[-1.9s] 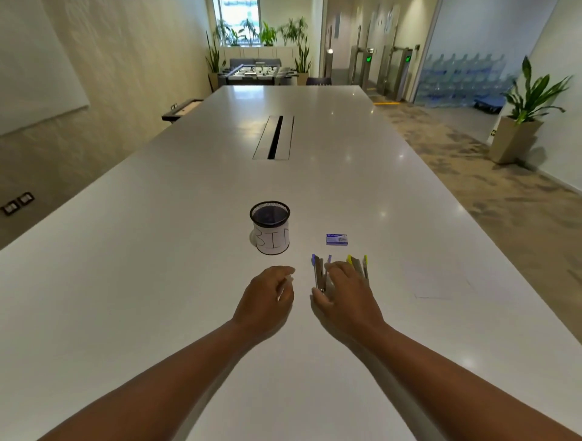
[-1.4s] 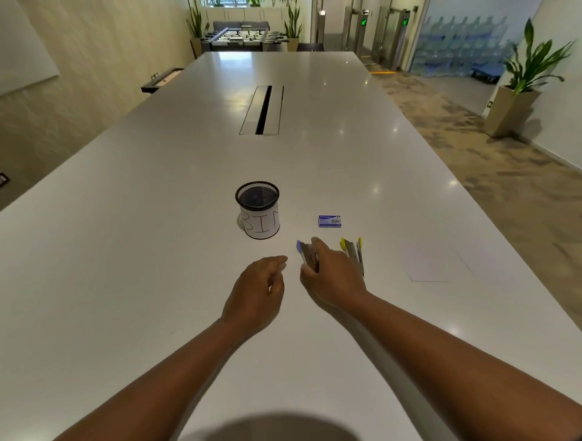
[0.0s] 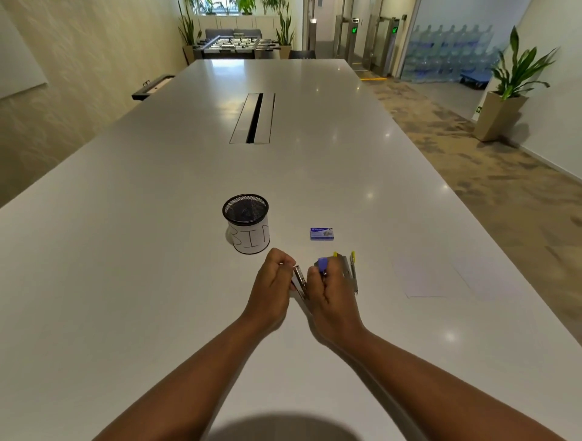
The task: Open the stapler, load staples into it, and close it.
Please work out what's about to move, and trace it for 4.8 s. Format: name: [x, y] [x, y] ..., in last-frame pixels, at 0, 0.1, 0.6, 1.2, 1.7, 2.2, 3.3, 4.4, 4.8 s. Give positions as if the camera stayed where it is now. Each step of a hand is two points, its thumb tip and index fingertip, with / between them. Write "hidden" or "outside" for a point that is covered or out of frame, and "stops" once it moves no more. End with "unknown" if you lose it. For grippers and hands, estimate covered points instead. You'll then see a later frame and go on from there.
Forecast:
blue stapler: [307, 281] [304, 282] [298, 288] [311, 304] [307, 308] [304, 309] stops
left hand: [289, 266]/[294, 271] [287, 264]/[292, 269] [275, 250]/[283, 251] [285, 263]/[295, 263] [289, 271]/[296, 265] [289, 272]/[295, 265] [293, 270]/[298, 260] [327, 237]/[324, 230] [319, 240]/[320, 233]
right hand: [310, 269]/[312, 277] [311, 268]/[312, 278] [309, 294]/[316, 300] [320, 328]/[318, 322] [303, 306]/[300, 267] [300, 315]/[294, 270] [299, 308]/[291, 277] [329, 242]/[328, 232] [333, 241]/[330, 232]

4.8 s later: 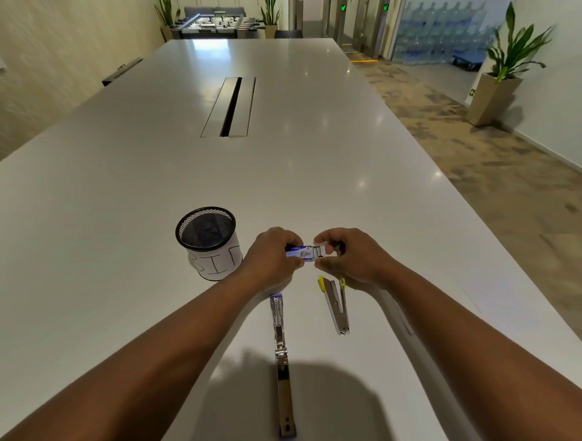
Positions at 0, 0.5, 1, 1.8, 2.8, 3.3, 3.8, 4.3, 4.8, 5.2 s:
left hand: [302, 258]/[303, 248] [301, 259]/[301, 247] [302, 258]/[300, 245] [302, 258]/[301, 245] [302, 259]/[302, 248] [301, 258]/[301, 243] [303, 259]/[302, 240] [299, 258]/[295, 234] [282, 277]/[288, 268] [273, 295]/[278, 291]
right hand: [318, 259]/[315, 247] [324, 248]/[322, 252] [317, 253]/[314, 249] [319, 255]/[320, 255] [333, 244]/[328, 248] [325, 250]/[326, 257] [319, 252]/[317, 258] [307, 280]/[313, 274] [296, 291]/[299, 281] [286, 311]/[284, 293]

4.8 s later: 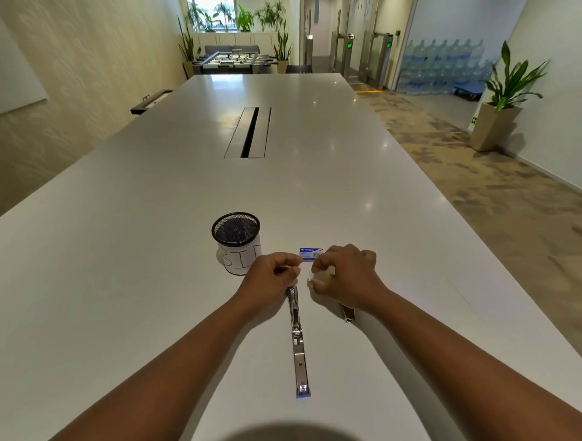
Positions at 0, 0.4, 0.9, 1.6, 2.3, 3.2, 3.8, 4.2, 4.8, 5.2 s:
blue stapler: [298, 338] [299, 336] [300, 340] [300, 341] [302, 336] [300, 332] [304, 326] [301, 319] [303, 298] [305, 302]
left hand: [298, 270]/[303, 264] [291, 282]/[295, 280] [289, 292]/[293, 290] [293, 295]/[297, 296] [294, 306]/[296, 291] [289, 293]/[291, 294] [294, 293]/[292, 294] [286, 287]/[289, 294] [294, 274]/[304, 292] [299, 279]/[304, 294]
right hand: [310, 282]/[312, 274] [303, 295]/[301, 282] [294, 321]/[296, 319] [296, 318]/[303, 325] [296, 318]/[302, 321] [286, 329]/[292, 311] [294, 325]/[305, 275] [313, 306]/[314, 290] [293, 310]/[293, 280] [292, 310]/[298, 292]

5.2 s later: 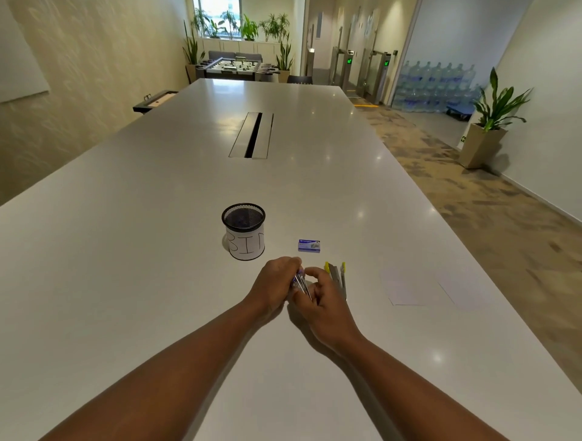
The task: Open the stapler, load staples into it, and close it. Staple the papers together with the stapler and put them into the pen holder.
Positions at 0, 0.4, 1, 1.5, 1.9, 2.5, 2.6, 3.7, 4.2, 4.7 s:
blue stapler: [303, 285] [296, 286] [298, 289] [298, 291] [298, 290] [314, 282] [324, 280] [456, 286] [408, 251] [376, 245]
small pale pink paper: [403, 288] [403, 288] [403, 288] [403, 288] [403, 288] [403, 288] [403, 288] [411, 262] [364, 247] [328, 246]
left hand: [299, 263]/[303, 276] [293, 252]/[292, 276] [287, 256]/[293, 282] [286, 256]/[294, 281] [287, 256]/[292, 279] [283, 249]/[296, 275] [296, 255]/[296, 277] [405, 266]/[405, 255] [358, 249]/[358, 241] [333, 249]/[327, 239]
right hand: [292, 287]/[298, 274] [291, 285]/[301, 305] [294, 289]/[301, 307] [293, 290]/[298, 307] [290, 290]/[298, 307] [306, 293]/[312, 294] [317, 292]/[320, 289] [432, 285]/[434, 276] [375, 245]/[379, 242] [345, 241]/[343, 246]

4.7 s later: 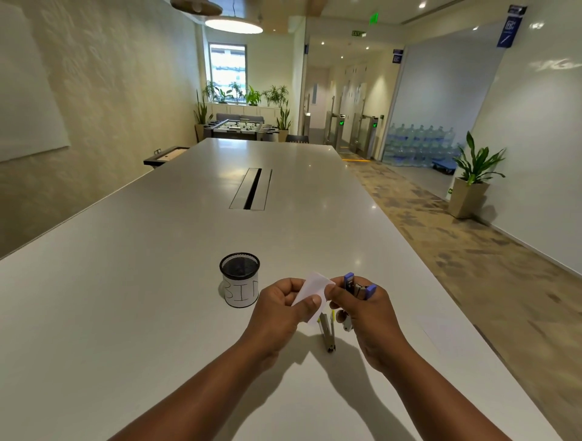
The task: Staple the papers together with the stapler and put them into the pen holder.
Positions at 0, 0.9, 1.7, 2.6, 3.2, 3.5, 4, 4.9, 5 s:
blue stapler: [356, 293] [352, 302] [361, 309] [358, 311] [330, 342] [322, 340] [311, 337] [317, 330] [336, 330]
small pale pink paper: [312, 293] [310, 318] [320, 317] [316, 299] [304, 298] [309, 307] [308, 307] [310, 300] [305, 297]
left hand: [318, 296]/[313, 287] [315, 287]/[311, 299] [316, 303]/[298, 325] [305, 299]/[307, 307] [292, 298]/[292, 293] [296, 304]/[296, 301] [292, 297]/[296, 300] [292, 294]/[295, 294] [290, 294]/[293, 294]
right hand: [328, 288]/[327, 293] [326, 301]/[327, 306] [338, 305]/[336, 310] [336, 303]/[335, 308] [322, 307]/[317, 311] [313, 311]/[307, 305] [303, 310]/[299, 304] [308, 303]/[308, 304] [319, 304]/[323, 305]

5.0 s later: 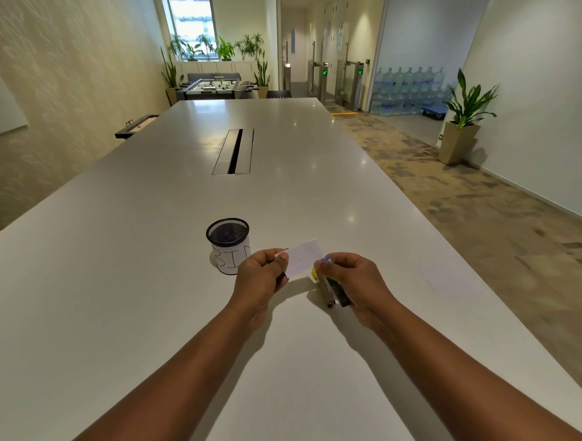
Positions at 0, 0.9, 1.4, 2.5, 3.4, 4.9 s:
blue stapler: [336, 286] [349, 269] hidden hidden hidden hidden
small pale pink paper: [300, 257] [300, 259] [304, 238] [301, 236] [301, 245] [307, 247]
left hand: [285, 256]/[288, 255] [285, 256]/[287, 256] [289, 228]/[295, 233] [294, 244]/[294, 232] [294, 250]/[293, 241] [304, 252]/[297, 245]
right hand: [316, 262]/[320, 263] [332, 271]/[354, 247] [313, 251]/[307, 246] [314, 239]/[310, 227] [314, 244]/[310, 235] [316, 248]/[312, 239]

